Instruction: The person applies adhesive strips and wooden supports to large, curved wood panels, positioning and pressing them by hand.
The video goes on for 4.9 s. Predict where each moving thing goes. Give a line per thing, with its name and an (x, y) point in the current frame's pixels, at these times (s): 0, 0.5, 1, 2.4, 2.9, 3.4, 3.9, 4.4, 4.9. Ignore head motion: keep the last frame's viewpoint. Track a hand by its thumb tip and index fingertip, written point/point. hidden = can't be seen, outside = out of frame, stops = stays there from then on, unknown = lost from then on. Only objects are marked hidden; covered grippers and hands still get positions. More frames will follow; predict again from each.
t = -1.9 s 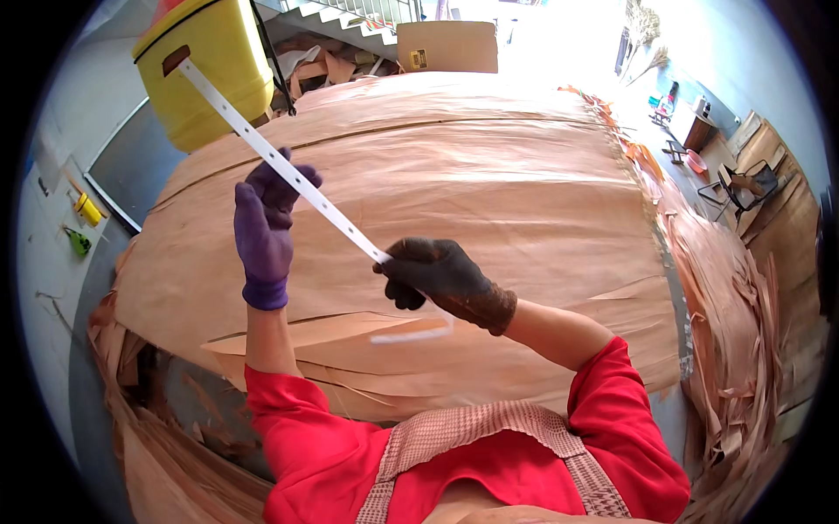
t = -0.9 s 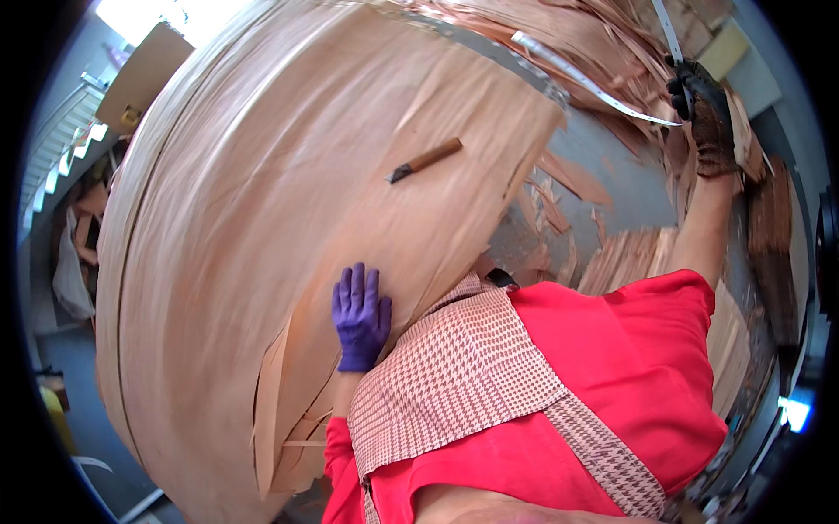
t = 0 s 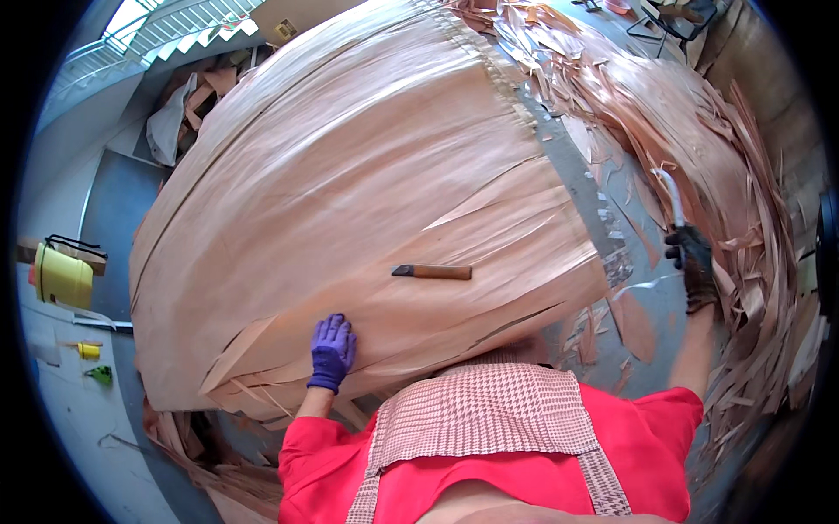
long white perforated tape strip: (678, 220) (597, 192) (563, 177) (566, 190) (615, 178) (500, 216) (518, 229) (697, 248) (540, 254)
narrow split wood veneer sheet: (406, 312) (424, 305) stops
left hand: (354, 336)/(348, 324) (344, 322)/(344, 320) (503, 193)/(497, 163) (522, 177)/(536, 159) (491, 150)/(504, 136) (468, 206)/(468, 190) (469, 221)/(483, 198) (528, 279)/(538, 262) (508, 258)/(521, 243)
right hand: (680, 230)/(674, 227) (592, 174)/(583, 178) (556, 164)/(552, 166) (568, 191)/(567, 201) (626, 183)/(621, 193) (498, 215)/(496, 223) (521, 228)/(525, 238) (706, 249)/(700, 256) (539, 246)/(533, 253)

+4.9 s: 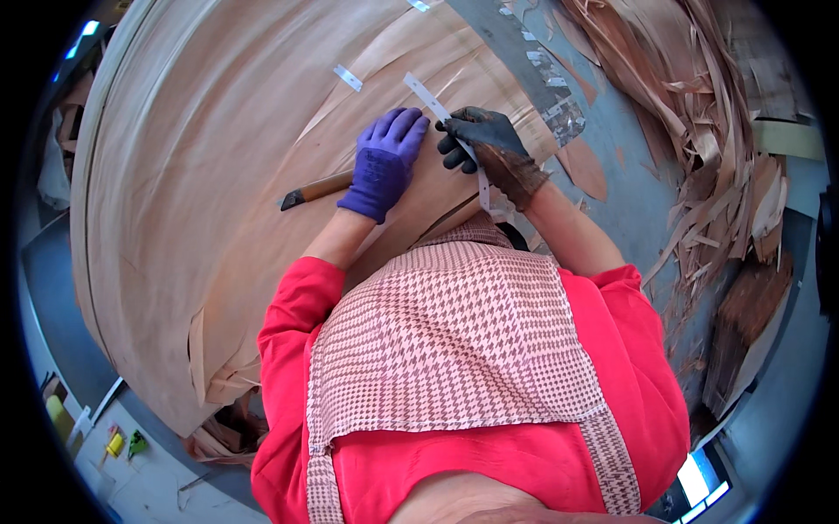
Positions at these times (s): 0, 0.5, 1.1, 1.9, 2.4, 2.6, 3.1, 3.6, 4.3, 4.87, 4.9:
long white perforated tape strip: (452, 130) (448, 126) (594, 148) (626, 158) (550, 183) (498, 184) (493, 181) (458, 233) (457, 243) (490, 224) (486, 225)
left hand: (411, 143)/(424, 120) (414, 138)/(424, 103) (406, 125)/(416, 94) (633, 475)/(689, 408) (342, 242)/(343, 219) (358, 268)/(355, 250) (428, 246)/(435, 227) (434, 235)/(443, 210) (430, 235)/(445, 211) (423, 237)/(432, 214) (421, 236)/(429, 214)
right hand: (447, 120)/(442, 129) (456, 133)/(456, 144) (606, 98)/(594, 99) (633, 145)/(627, 141) (555, 190)/(544, 186) (502, 187)/(490, 183) (497, 191)/(487, 189) (450, 222)/(445, 223) (445, 225)/(439, 229) (497, 234)/(492, 236) (494, 233)/(487, 236)

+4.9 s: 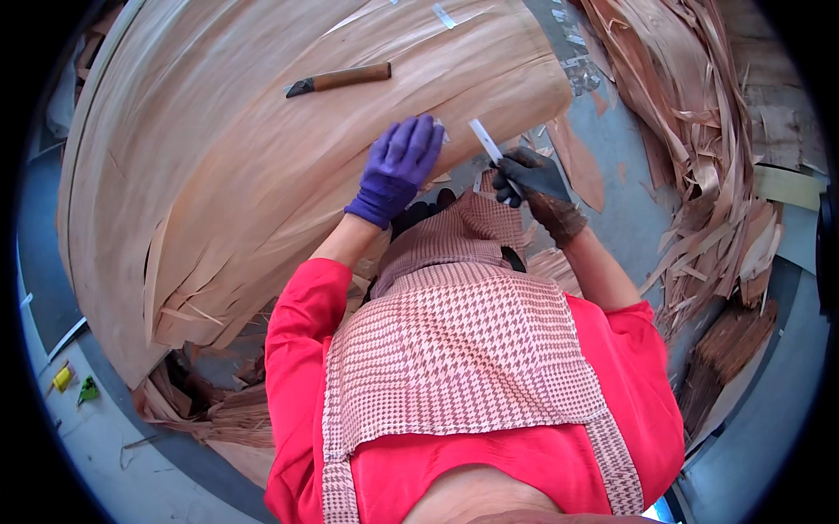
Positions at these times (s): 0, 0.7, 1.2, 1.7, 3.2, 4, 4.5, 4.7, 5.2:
long white perforated tape strip: (494, 152) (454, 146) (556, 118) (239, 130) (360, 76) (330, 26) (354, 43) (364, 41) (594, 6)
narrow split wood veneer sheet: (308, 155) (308, 155) (308, 155) (308, 155) (299, 185) (267, 184) stops
left hand: (424, 153)/(438, 126) (418, 144)/(427, 111) (398, 153)/(406, 121) (261, 156)/(253, 134) (249, 152)/(247, 119) (264, 116)/(263, 89) (338, 56)/(338, 34) (340, 55)/(339, 33) (281, 130)/(278, 99)
right hand: (502, 160)/(494, 166) (466, 159)/(467, 169) (570, 128)/(557, 129) (224, 121)/(230, 126) (358, 31)/(349, 37) (340, 19)/(339, 29) (355, 52)/(361, 57) (382, 40)/(388, 35) (592, 26)/(582, 11)

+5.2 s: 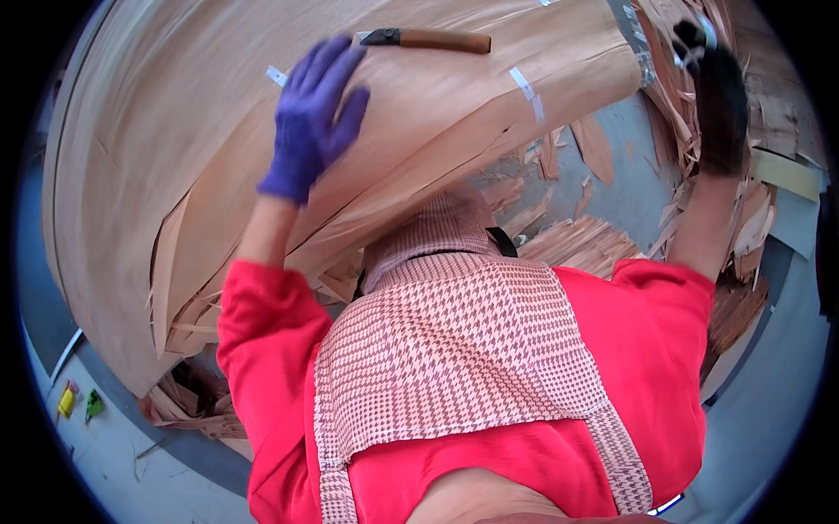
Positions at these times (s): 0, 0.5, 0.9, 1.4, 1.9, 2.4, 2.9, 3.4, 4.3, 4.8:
long white perforated tape strip: (701, 37) (446, 236) (377, 199) (379, 206) (493, 141) (492, 154) (509, 155) (461, 164) (247, 330) (239, 243)
left hand: (360, 88)/(362, 49) (355, 218)/(351, 186) (341, 215)/(349, 188) (348, 211)/(363, 183) (358, 210)/(376, 182) (475, 165)/(494, 141) (478, 165)/(496, 140) (407, 227)/(398, 153) (265, 335)/(283, 335) (218, 249)/(189, 234)
right hand: (699, 53)/(688, 35) (451, 236)/(444, 233) (378, 197)/(376, 199) (387, 222)/(387, 223) (493, 160)/(487, 163) (493, 159)/(488, 167) (518, 158)/(522, 165) (454, 215)/(435, 171) (237, 331)/(215, 313) (206, 228)/(209, 211)

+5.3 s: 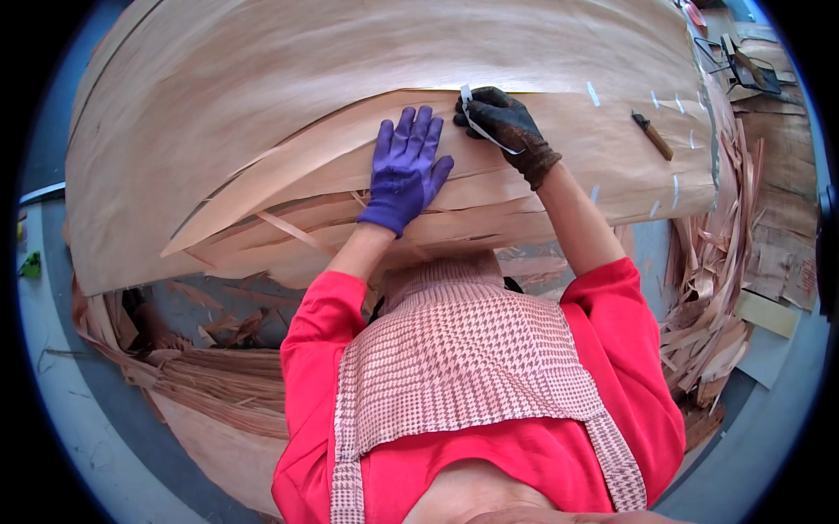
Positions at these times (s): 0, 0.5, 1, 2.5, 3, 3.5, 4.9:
long white perforated tape strip: (477, 126) (480, 123) (442, 105) (574, 105) (360, 142) (316, 125) (325, 129)
narrow split wood veneer sheet: (439, 164) (440, 169) (438, 174) (422, 177) (422, 177) (405, 177) (389, 184)
left hand: (445, 158)/(435, 118) (443, 143)/(434, 111) (434, 128)/(434, 97) (419, 132)/(428, 102) (320, 185)/(311, 153) (310, 166)/(302, 141) (312, 143)/(313, 118)
right hand: (472, 101)/(464, 98) (468, 93)/(464, 80) (435, 85)/(454, 82) (578, 109)/(571, 100) (363, 145)/(370, 149) (318, 126)/(323, 133) (327, 130)/(331, 139)

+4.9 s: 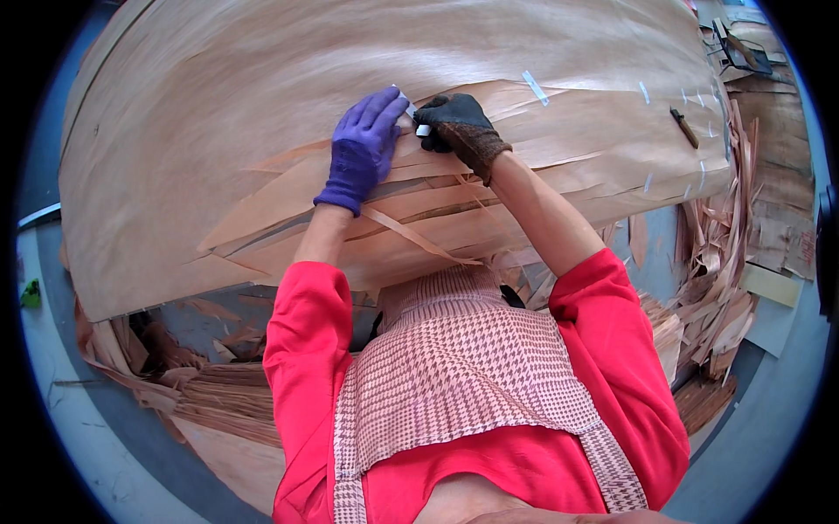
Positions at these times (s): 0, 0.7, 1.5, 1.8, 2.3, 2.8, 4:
long white perforated tape strip: (413, 113) (426, 116) (582, 167) (571, 157) (565, 154) (537, 151) (582, 157)
left hand: (397, 128)/(403, 100) (390, 131)/(410, 105) (522, 181)/(527, 141) (519, 178)/(524, 142) (523, 182)/(530, 148) stops
right hand: (416, 115)/(416, 124) (442, 117)/(445, 111) (587, 176)/(581, 168) (572, 167)/(568, 158) (565, 164)/(564, 155) (537, 152)/(554, 150) (587, 155)/(591, 153)

